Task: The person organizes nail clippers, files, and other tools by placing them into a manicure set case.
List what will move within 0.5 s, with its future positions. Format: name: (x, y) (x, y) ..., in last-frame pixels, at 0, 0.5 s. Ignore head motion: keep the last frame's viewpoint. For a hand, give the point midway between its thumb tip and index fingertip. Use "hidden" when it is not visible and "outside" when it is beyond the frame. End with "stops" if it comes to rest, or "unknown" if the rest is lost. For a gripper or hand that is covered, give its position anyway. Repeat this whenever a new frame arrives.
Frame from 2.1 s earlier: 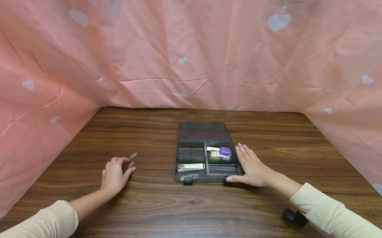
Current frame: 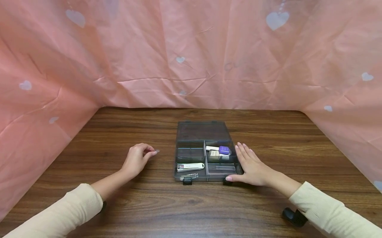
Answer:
clear artificial nail tip: (156, 151) (169, 149)
left hand: (159, 153) (172, 150)

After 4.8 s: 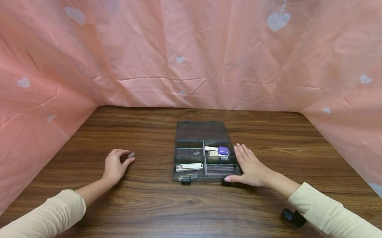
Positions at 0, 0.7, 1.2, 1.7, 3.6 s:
clear artificial nail tip: (131, 155) (132, 155) (136, 149) (144, 143) (185, 150)
left hand: (135, 156) (133, 156) (137, 150) (146, 144) (188, 150)

